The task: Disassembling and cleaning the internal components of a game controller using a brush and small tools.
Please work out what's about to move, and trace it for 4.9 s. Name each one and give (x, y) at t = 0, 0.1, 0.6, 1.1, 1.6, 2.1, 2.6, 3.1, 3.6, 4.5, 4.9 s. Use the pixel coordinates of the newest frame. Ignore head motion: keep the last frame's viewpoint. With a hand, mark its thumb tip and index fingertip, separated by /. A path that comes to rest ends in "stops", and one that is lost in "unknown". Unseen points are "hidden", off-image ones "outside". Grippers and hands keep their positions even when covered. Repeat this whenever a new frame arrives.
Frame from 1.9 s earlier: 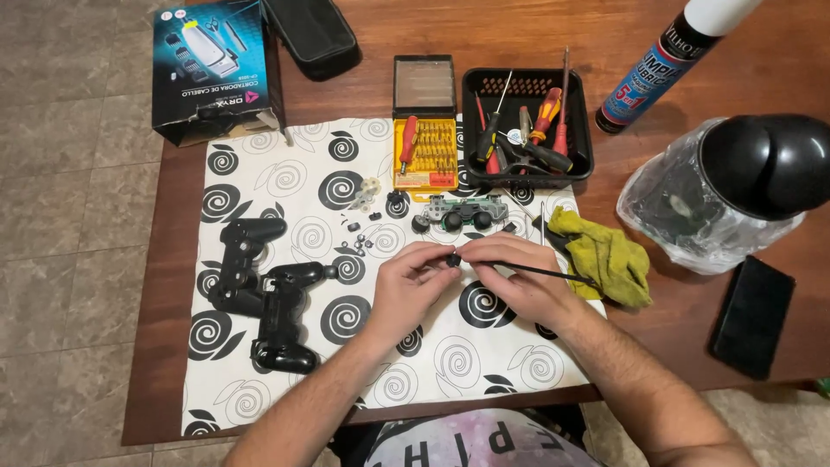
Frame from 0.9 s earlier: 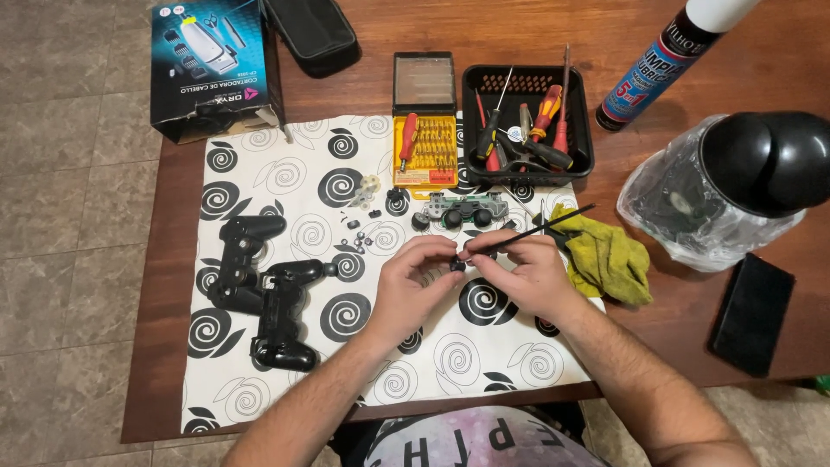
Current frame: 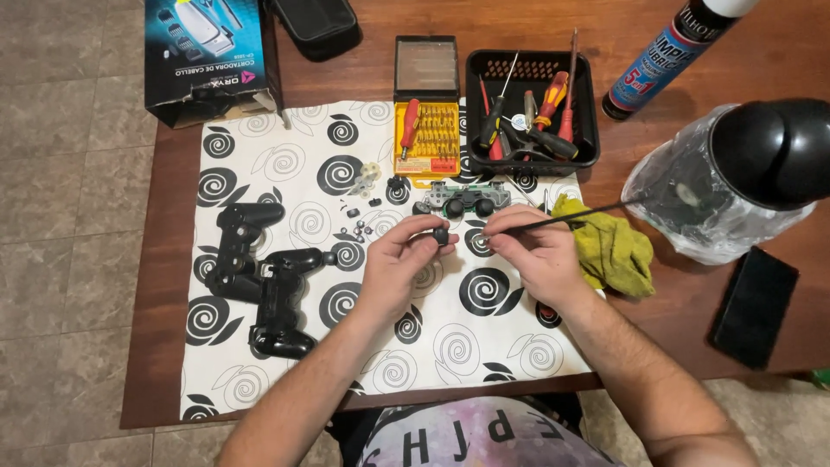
thin black brush: (560, 218) (550, 228) (543, 257) (543, 256) (539, 259) (547, 255) (502, 290) (487, 293) (497, 319) stops
small black trigger button: (441, 236) (442, 236) (444, 237) (445, 237) (447, 238) (447, 239) (385, 248) (374, 264) hidden hidden hidden
left hand: (435, 240)/(440, 222) (432, 239)/(441, 224) (432, 239)/(444, 224) (435, 238)/(443, 224) (436, 239)/(441, 224) (437, 242)/(442, 226) (396, 263)/(376, 233) (376, 277)/(364, 251) (444, 287)/(449, 269) (334, 258)/(345, 247) (338, 252)/(349, 253)
right hand: (490, 235)/(489, 231) (489, 235)/(485, 235) (479, 244)/(465, 243) (480, 242)/(466, 245) (477, 245)/(463, 246) (494, 227)/(477, 226) (479, 267)/(461, 271) (477, 264)/(465, 250) (456, 282)/(449, 268) (451, 287)/(439, 271) (452, 288)/(439, 275)

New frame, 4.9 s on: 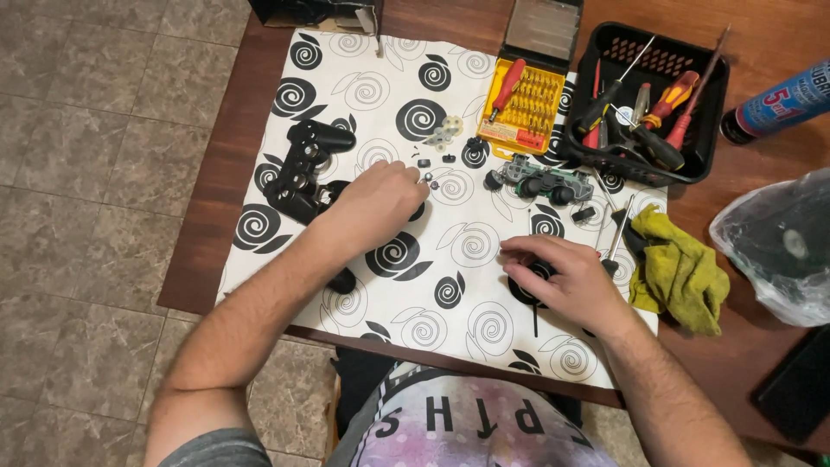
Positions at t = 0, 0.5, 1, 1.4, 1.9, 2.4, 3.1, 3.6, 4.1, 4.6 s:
thin black brush: (534, 309) (534, 309) (534, 309) (534, 309) (534, 309) (534, 309) (534, 309) (517, 293) (608, 249) (645, 226)
black controller back shell: (336, 266) (336, 266) (336, 266) (336, 266) (360, 224) (357, 223) (331, 229) (345, 225) (496, 218) (566, 206)
left hand: (397, 197)/(408, 201) (387, 205)/(400, 191) (394, 186)/(406, 181) (382, 155)/(392, 138) (361, 241)/(327, 211) (362, 236)/(337, 204) (357, 234)/(348, 208) (366, 218)/(371, 193) (474, 232)/(504, 178) (479, 177)/(475, 127)
right hand: (510, 265)/(501, 247) (508, 265)/(499, 247) (507, 264)/(499, 249) (507, 264)/(500, 249) (519, 255)/(513, 244) (516, 262)/(512, 247) (535, 277)/(515, 272) (521, 275)/(507, 266) (579, 209)/(557, 178) (597, 179)/(581, 158)

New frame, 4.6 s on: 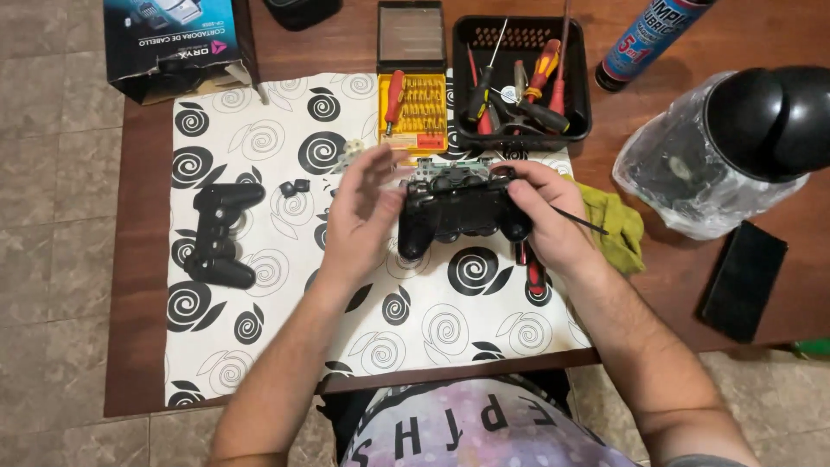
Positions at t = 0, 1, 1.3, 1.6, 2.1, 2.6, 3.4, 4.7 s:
thin black brush: (571, 217) (604, 248) (621, 248) (640, 190) (581, 274) (524, 281) (520, 273) (529, 275)
black controller back shell: (463, 214) (492, 224) (493, 219) (483, 211) (480, 183) (475, 184) (474, 178) (482, 182)
left hand: (398, 195)/(392, 147) (428, 197)/(466, 196) (422, 191)/(465, 190) (420, 188)/(455, 189) (414, 189)/(449, 176) (414, 187)/(446, 172) (417, 191)/(447, 173) (421, 191)/(450, 174)
right hand: (517, 180)/(501, 162) (572, 203)/(539, 186) (599, 192)/(553, 185) (623, 185)/(630, 183) (528, 259)/(519, 248) (483, 251)/(471, 251) (480, 248)/(467, 244) (484, 246)/(470, 241)

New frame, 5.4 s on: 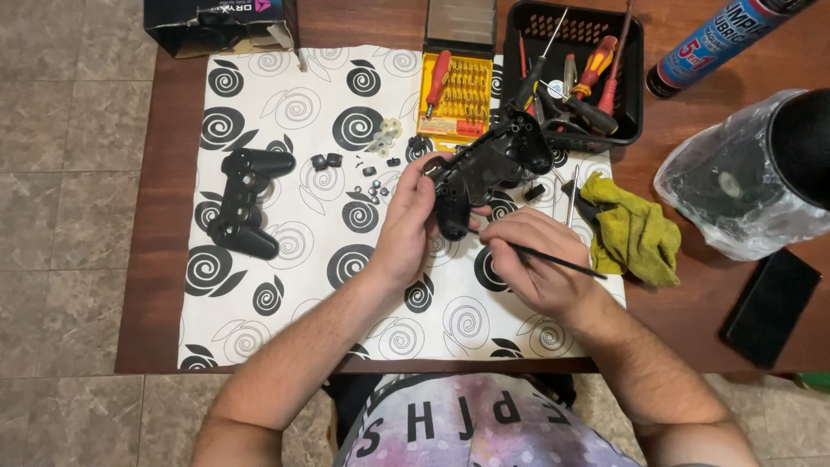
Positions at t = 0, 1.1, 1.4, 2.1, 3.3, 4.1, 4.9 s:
thin black brush: (534, 253) (519, 236) (523, 234) (526, 240) (560, 240) (566, 203) (567, 212)
right hand: (490, 235)/(479, 238) (481, 225)/(471, 223) (485, 228)/(474, 230) (489, 231)/(478, 234) (519, 217)/(509, 218) (522, 189)/(510, 193) (522, 198)/(509, 202)

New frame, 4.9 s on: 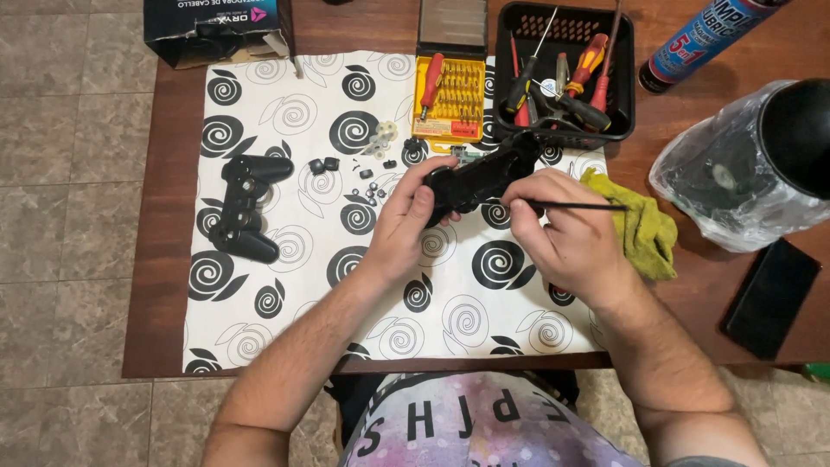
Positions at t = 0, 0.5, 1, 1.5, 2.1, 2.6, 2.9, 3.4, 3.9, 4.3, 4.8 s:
thin black brush: (558, 205) (596, 191) (571, 194) (552, 207) (564, 186) (582, 193) (591, 192) (579, 203) (564, 212) (550, 221) (556, 220)
left hand: (423, 186)/(452, 162) (413, 179)/(444, 158) (416, 181)/(447, 159) (420, 184)/(450, 161) (423, 186)/(454, 166) (417, 182)/(449, 161) (413, 180)/(447, 160) (409, 176)/(447, 159) stops
right hand: (512, 193)/(501, 197) (541, 189)/(525, 194) (520, 190)/(506, 200) (506, 196)/(496, 204) (523, 190)/(514, 207) (537, 176)/(525, 183) (545, 179)/(532, 184) (527, 186)/(515, 194) (513, 195)/(499, 198) (503, 196)/(487, 195) (520, 190)/(504, 191)

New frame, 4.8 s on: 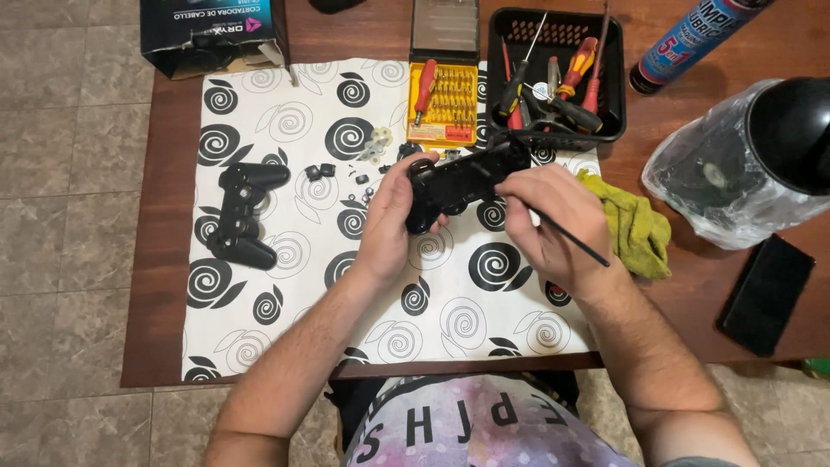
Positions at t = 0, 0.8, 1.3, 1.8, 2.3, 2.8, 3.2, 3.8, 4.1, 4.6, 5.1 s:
thin black brush: (547, 221) (556, 210) (557, 199) (549, 201) (563, 173) (563, 186) (552, 190) (566, 194) (555, 199) (570, 198) (560, 194)
right hand: (511, 192)/(496, 193) (517, 193)/(504, 199) (519, 185)/(506, 196) (512, 186)/(501, 192) (526, 170)/(518, 184) (517, 179)/(506, 190) (519, 184)/(507, 189) (521, 185)/(507, 193) (515, 187)/(501, 190) (529, 184)/(520, 190) (523, 182)/(516, 187)

